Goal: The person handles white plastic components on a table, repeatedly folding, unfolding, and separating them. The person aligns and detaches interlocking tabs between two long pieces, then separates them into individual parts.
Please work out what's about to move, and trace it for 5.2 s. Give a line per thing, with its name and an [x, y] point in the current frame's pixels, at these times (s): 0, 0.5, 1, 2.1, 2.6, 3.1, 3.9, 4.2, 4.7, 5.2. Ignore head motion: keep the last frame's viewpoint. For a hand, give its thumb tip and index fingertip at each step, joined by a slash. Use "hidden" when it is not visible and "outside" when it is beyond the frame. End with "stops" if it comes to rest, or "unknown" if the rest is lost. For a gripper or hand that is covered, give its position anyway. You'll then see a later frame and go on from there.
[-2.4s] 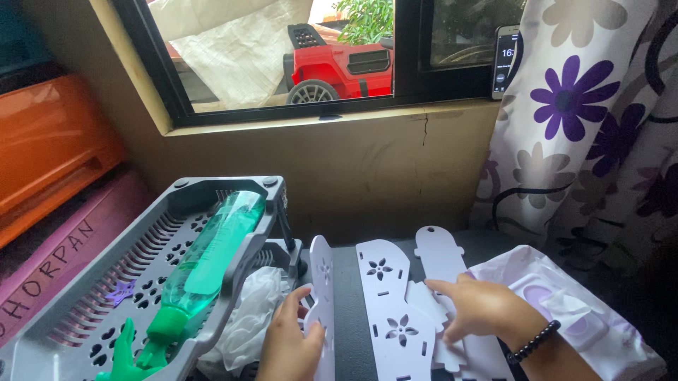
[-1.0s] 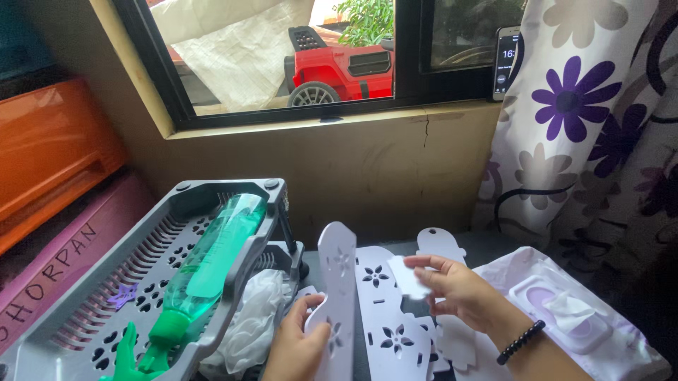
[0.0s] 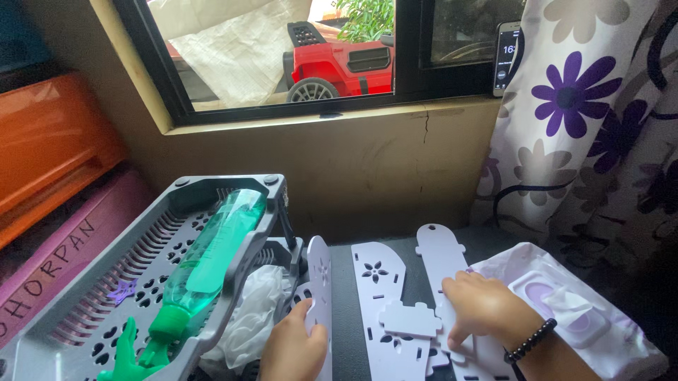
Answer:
white side panel with flower cutouts: [320, 307] [319, 307] [320, 303] [319, 294] [307, 283] [309, 285] [315, 287] [317, 288] [321, 288] [319, 295]
small white tabbed piece: [450, 326] [445, 319] [409, 266] [351, 276] [339, 279] [341, 278] [349, 274] [350, 270] [348, 275] [352, 289]
left hand: [314, 328]/[305, 301] [318, 322]/[305, 293] [317, 320]/[309, 286] [316, 320]/[311, 282] [305, 319]/[299, 276] [308, 319]/[300, 275] [311, 320]/[304, 279] [312, 320]/[306, 279] stops
right hand: [455, 347]/[452, 301] [449, 344]/[441, 295] [430, 250]/[417, 262] [364, 287]/[361, 284] [357, 291]/[358, 286] [358, 291]/[359, 286] [380, 272]/[357, 275] [383, 267]/[358, 273] [368, 268]/[361, 261] [359, 297]/[362, 291]

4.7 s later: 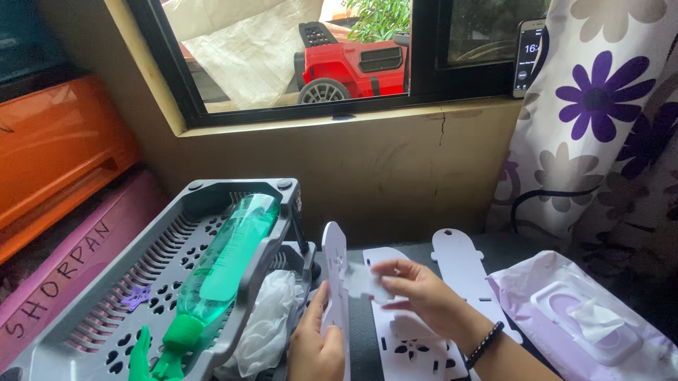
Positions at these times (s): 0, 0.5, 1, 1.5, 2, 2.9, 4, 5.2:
white side panel with flower cutouts: [337, 296] [335, 305] [356, 315] [361, 317] [367, 320] stops
small white tabbed piece: [366, 283] [369, 298] [376, 291] [369, 298] stops
left hand: [328, 328]/[321, 285] [330, 328]/[324, 287] [339, 327]/[333, 294] [367, 354]/[350, 316] [370, 356]/[350, 319] [369, 359]/[350, 319] [367, 359]/[349, 318] [370, 358]/[341, 308]
right hand: [385, 274]/[376, 267] [375, 305]/[378, 298] [374, 298]/[376, 293] [370, 306]/[367, 297] [366, 306]/[362, 300] stops

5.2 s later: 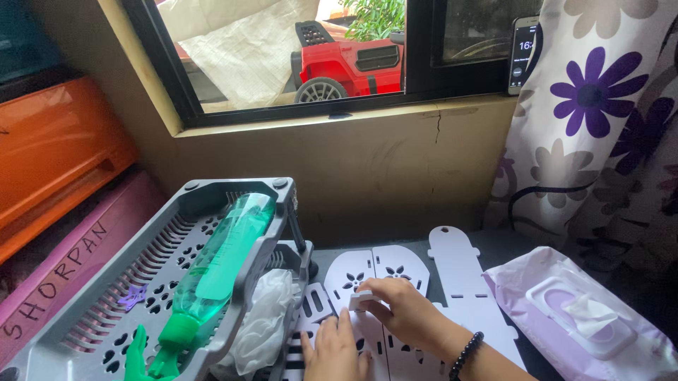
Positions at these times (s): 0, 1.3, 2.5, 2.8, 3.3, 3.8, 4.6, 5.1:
small white tabbed piece: [362, 301] [370, 287] [367, 289] [366, 288] [366, 289] [367, 291] stops
left hand: [367, 358]/[338, 308] [356, 298]/[358, 290] stops
right hand: [363, 308]/[357, 298] [367, 296]/[365, 287] [375, 300]/[378, 294] [374, 300]/[377, 295] [372, 305]/[372, 294] [370, 308]/[366, 290] [397, 267]/[373, 271] [397, 267]/[374, 274]

